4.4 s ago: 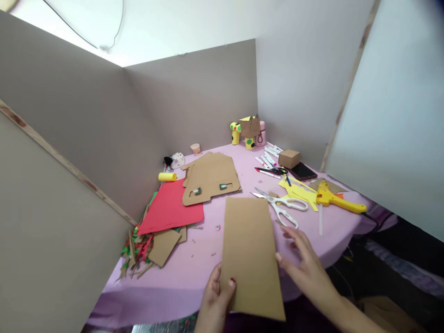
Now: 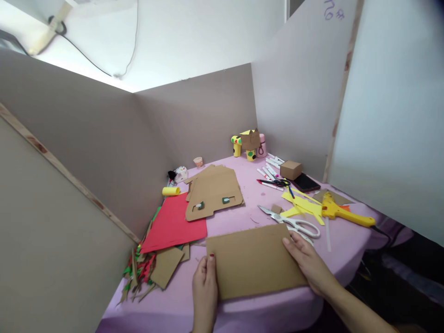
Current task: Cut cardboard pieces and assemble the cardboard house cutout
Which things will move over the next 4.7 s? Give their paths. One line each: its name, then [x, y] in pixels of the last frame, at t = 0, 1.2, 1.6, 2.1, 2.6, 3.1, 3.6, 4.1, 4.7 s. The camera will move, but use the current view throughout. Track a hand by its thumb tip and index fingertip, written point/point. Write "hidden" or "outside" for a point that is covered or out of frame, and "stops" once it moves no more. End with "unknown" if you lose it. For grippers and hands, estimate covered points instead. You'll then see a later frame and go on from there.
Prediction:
rectangular cardboard sheet with green printed back: [254, 261] [255, 266] [255, 266] [254, 265] [251, 263] [251, 263] [251, 264] [259, 271] [254, 268]
left hand: [214, 254]/[218, 262] [209, 260]/[213, 262] [215, 262]/[216, 259] [214, 264]/[211, 260] [227, 270]/[211, 258] [227, 271]/[211, 258] [221, 266]/[212, 259] [218, 272]/[226, 271] [220, 279]/[222, 280]
right hand: [283, 237]/[275, 228] [288, 238]/[281, 237] [284, 244]/[280, 234] [286, 244]/[281, 235] [280, 252]/[280, 235] [279, 254]/[281, 234] [281, 251]/[280, 236] [286, 246]/[276, 236] [292, 262]/[289, 266]

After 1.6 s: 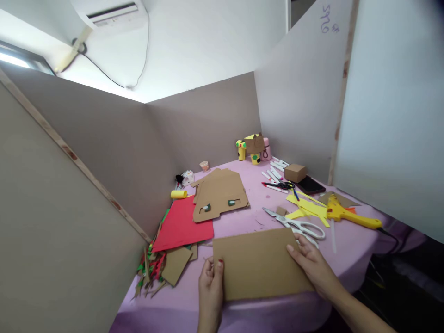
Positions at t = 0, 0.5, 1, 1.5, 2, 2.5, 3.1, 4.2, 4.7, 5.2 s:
left hand: [223, 259]/[223, 257] [221, 261]/[219, 259] [234, 268]/[219, 257] [234, 269]/[219, 257] [228, 264]/[220, 257] [225, 269]/[233, 269] [227, 276]/[229, 277] [233, 259]/[227, 249] [232, 261]/[211, 243] [227, 259]/[210, 244]
right hand: [288, 243]/[284, 235] [290, 243]/[286, 235] [285, 251]/[285, 235] [283, 253]/[286, 234] [286, 250]/[285, 236] [290, 245]/[281, 236] [296, 261]/[293, 265] [281, 245]/[275, 232] [270, 258]/[260, 252] [263, 274]/[246, 269]

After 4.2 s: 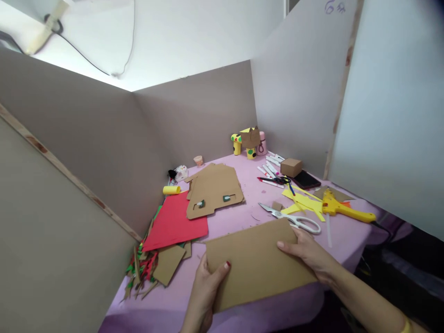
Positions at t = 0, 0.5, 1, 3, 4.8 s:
rectangular cardboard sheet with green printed back: [257, 262] [249, 263] [250, 260] [247, 235] [247, 235]
left hand: [228, 259]/[222, 247] [228, 260]/[206, 242] [222, 259]/[204, 243] unknown
right hand: [279, 243]/[271, 229] [267, 256]/[256, 250] [259, 272]/[242, 267] [264, 177]/[265, 174] [287, 184]/[289, 192]

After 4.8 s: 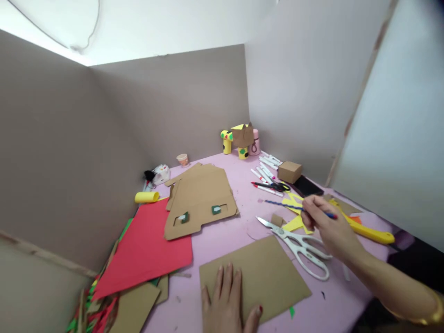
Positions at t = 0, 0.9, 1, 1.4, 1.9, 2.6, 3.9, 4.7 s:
blue patterned pencil: [298, 207] [296, 181] [304, 167] [294, 150] [284, 172] [285, 299] outside outside
right hand: [299, 203]/[299, 213] [282, 201]/[282, 190] [283, 188]/[287, 176] [279, 173]/[284, 168] [279, 176]/[270, 173] [263, 285]/[262, 286] [227, 329]/outside [227, 331]/outside

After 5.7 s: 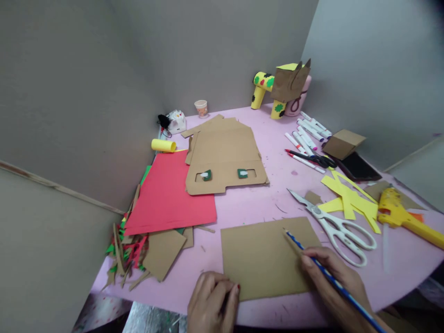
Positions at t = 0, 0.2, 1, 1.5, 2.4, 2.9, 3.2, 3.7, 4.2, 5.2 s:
blue patterned pencil: [329, 277] [353, 268] [326, 254] [313, 234] [309, 193] hidden hidden hidden hidden [309, 194]
large flattened cardboard box cutout: [225, 155] [225, 155] [225, 155] [225, 155] [232, 174] [255, 196] [259, 199] [260, 202] [255, 201] [252, 202]
small green plastic handle clip: [206, 175] [206, 175] [206, 175] [206, 175] [200, 187] [221, 218] [221, 220] [225, 222] [227, 230] [230, 233]
left hand: [231, 288]/[235, 290] [242, 283]/[239, 261] [237, 257]/[232, 232] [219, 192]/[221, 189] [223, 211]/[218, 208] [219, 241]/[174, 226] [214, 227]/[214, 212] [214, 233]/[216, 217] [224, 235]/[227, 236] [227, 235]/[228, 240]
right hand: [304, 260]/[302, 259] [328, 247]/[319, 241] [308, 251]/[308, 238] [300, 251]/[300, 239] [310, 185]/[297, 177] [305, 212]/[291, 195] [311, 215]/[297, 195] [312, 213]/[298, 199] [300, 213]/[290, 201] [237, 240]/[239, 251]

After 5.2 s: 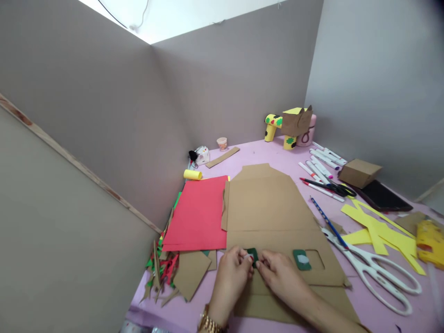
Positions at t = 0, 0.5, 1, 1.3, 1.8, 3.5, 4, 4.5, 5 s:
left hand: [249, 256]/[250, 262] [248, 256]/[253, 265] [247, 255]/[252, 268] [242, 252]/[246, 265] [243, 257]/[251, 252] [245, 255]/[248, 260] [248, 256]/[252, 262] [260, 266]/[264, 261] [252, 276]/[265, 259]
right hand: [259, 262]/[261, 274] [257, 263]/[261, 275] [256, 268]/[255, 280] [257, 264]/[249, 256] [256, 261]/[250, 259] [280, 271]/[285, 306] [283, 274]/[285, 308] [287, 271]/[285, 303] [303, 274]/[303, 298]

